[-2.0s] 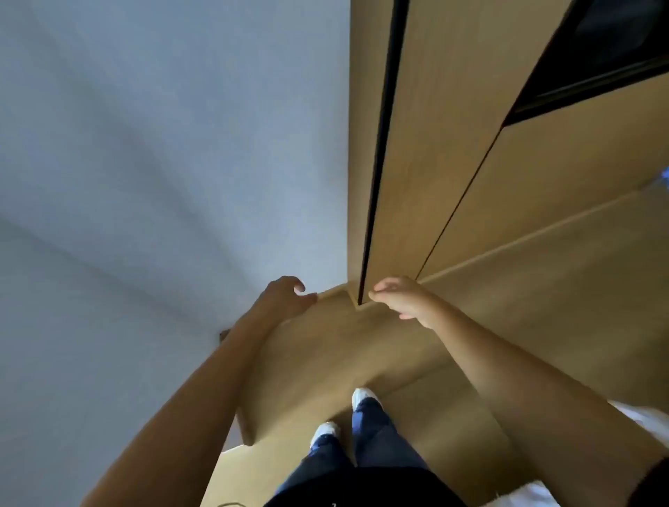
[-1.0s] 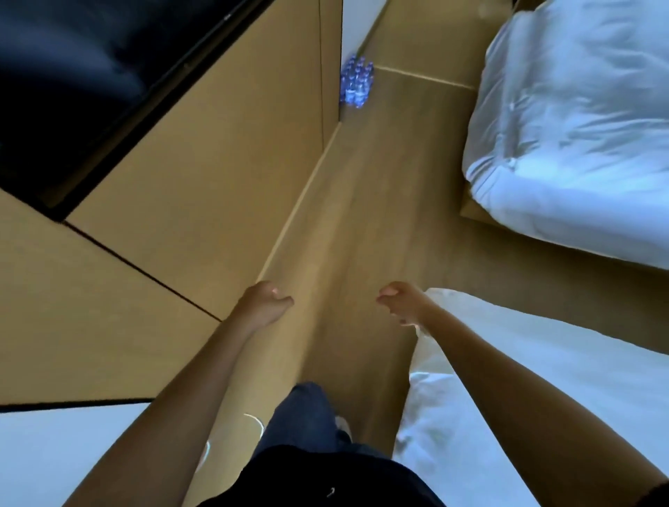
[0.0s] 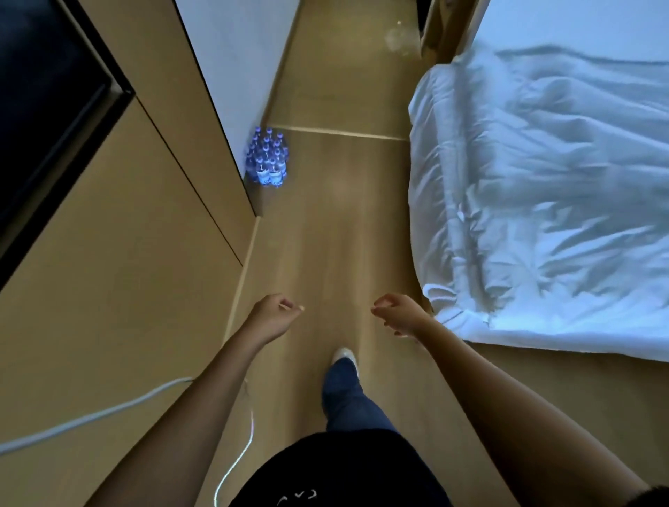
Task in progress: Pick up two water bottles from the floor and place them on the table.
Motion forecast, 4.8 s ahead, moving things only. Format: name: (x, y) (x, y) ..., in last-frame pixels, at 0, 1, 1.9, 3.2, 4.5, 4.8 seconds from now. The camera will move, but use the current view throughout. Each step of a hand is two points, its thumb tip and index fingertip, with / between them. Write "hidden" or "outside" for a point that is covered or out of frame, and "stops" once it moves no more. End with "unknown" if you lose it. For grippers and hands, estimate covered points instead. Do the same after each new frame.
left hand: (302, 305)/(295, 310) (310, 70)/(308, 74) (298, 34)/(296, 42) (285, 92)/(283, 99) (286, 149)/(276, 152) (289, 141)/(279, 143)
right hand: (372, 306)/(373, 305) (346, 65)/(347, 71) (319, 14)/(320, 22) (288, 78)/(287, 82) (287, 148)/(277, 145) (289, 140)/(277, 136)

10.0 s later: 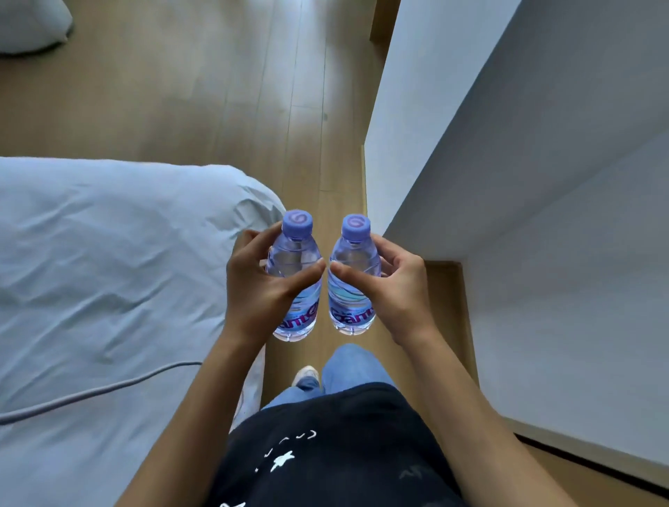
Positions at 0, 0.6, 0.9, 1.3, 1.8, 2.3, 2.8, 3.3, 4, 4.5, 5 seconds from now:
small water bottle with blue cap: (295, 277) (304, 82) (299, 28) outside outside outside outside outside outside outside outside
small water bottle with blue cap: (353, 276) (349, 37) outside outside outside outside outside outside outside outside outside
left hand: (323, 263)/(298, 224) (327, 12)/(311, 0) outside outside outside outside outside outside outside outside outside
right hand: (334, 268)/(347, 242) (337, 12)/(344, 8) outside outside outside outside outside outside outside outside outside

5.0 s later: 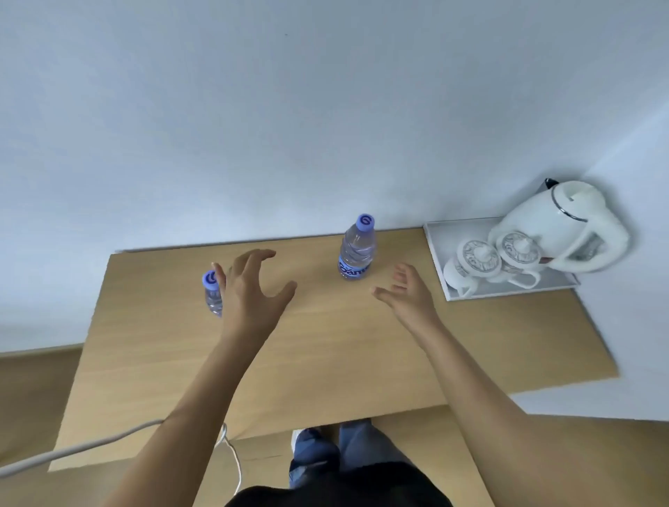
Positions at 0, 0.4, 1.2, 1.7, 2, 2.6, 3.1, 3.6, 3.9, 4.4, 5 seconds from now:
left hand: (290, 284)/(274, 257) (464, 365)/(464, 330) outside outside outside outside outside outside outside outside outside
right hand: (371, 288)/(393, 264) (496, 360)/(516, 338) outside outside outside outside outside outside outside outside outside

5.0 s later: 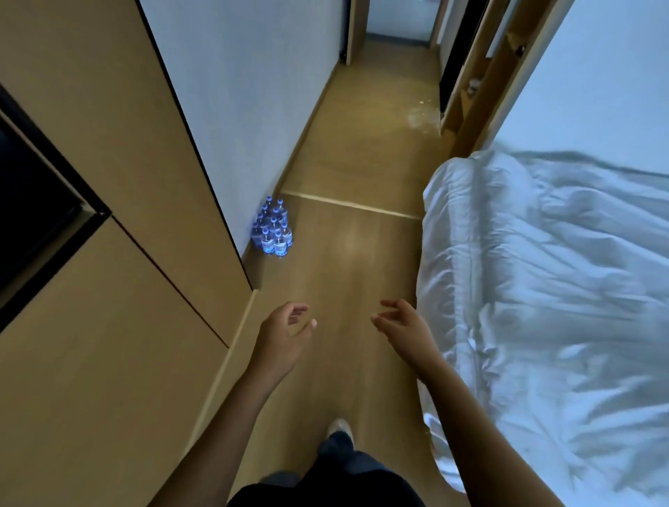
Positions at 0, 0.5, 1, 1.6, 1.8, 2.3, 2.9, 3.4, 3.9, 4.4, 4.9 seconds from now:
small water bottle with blue cap: (280, 245) (280, 245) (280, 245) (280, 245) (280, 245) (280, 245) (280, 245) (280, 243) (279, 234) (274, 197) (256, 139)
small water bottle with blue cap: (286, 236) (286, 236) (286, 236) (286, 236) (286, 236) (286, 236) (286, 236) (286, 235) (287, 226) (278, 185) (258, 128)
left hand: (315, 320)/(311, 309) (321, 197)/(319, 189) (300, 132)/(296, 130) (283, 119)/(277, 119) (275, 136)/(269, 136) (272, 196)/(267, 198) (286, 238)/(275, 237) (287, 238)/(276, 237) (286, 228)/(276, 228) (281, 191)/(267, 189) (260, 130)/(247, 125)
right hand: (371, 314)/(378, 302) (359, 199)/(364, 195) (338, 124)/(341, 124) (305, 107)/(302, 109) (296, 119)/(292, 121) (288, 173)/(286, 173) (290, 230)/(280, 225) (287, 238)/(279, 232) (288, 229)/(282, 221) (278, 183)/(270, 179) (259, 125)/(246, 119)

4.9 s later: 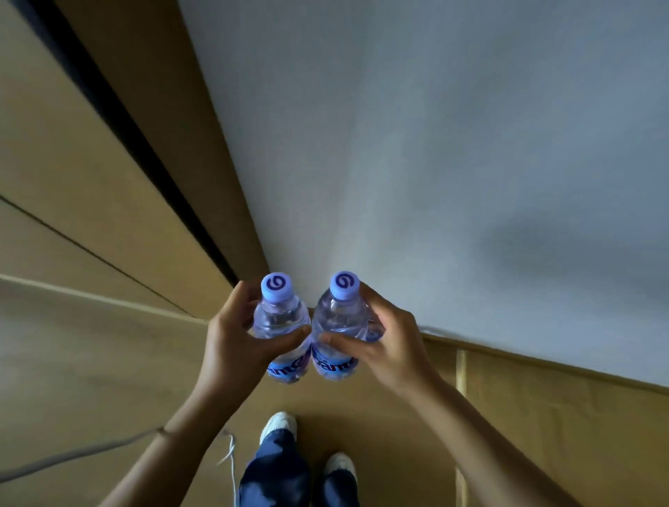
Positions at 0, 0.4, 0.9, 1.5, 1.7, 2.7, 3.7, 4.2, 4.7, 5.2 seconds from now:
small water bottle with blue cap: (282, 328) outside hidden hidden hidden hidden hidden hidden hidden hidden
small water bottle with blue cap: (340, 326) (41, 352) outside outside outside outside hidden hidden hidden outside
left hand: (310, 337)/(282, 304) outside unknown
right hand: (326, 331)/(336, 294) (2, 389)/(16, 289) outside outside outside outside unknown

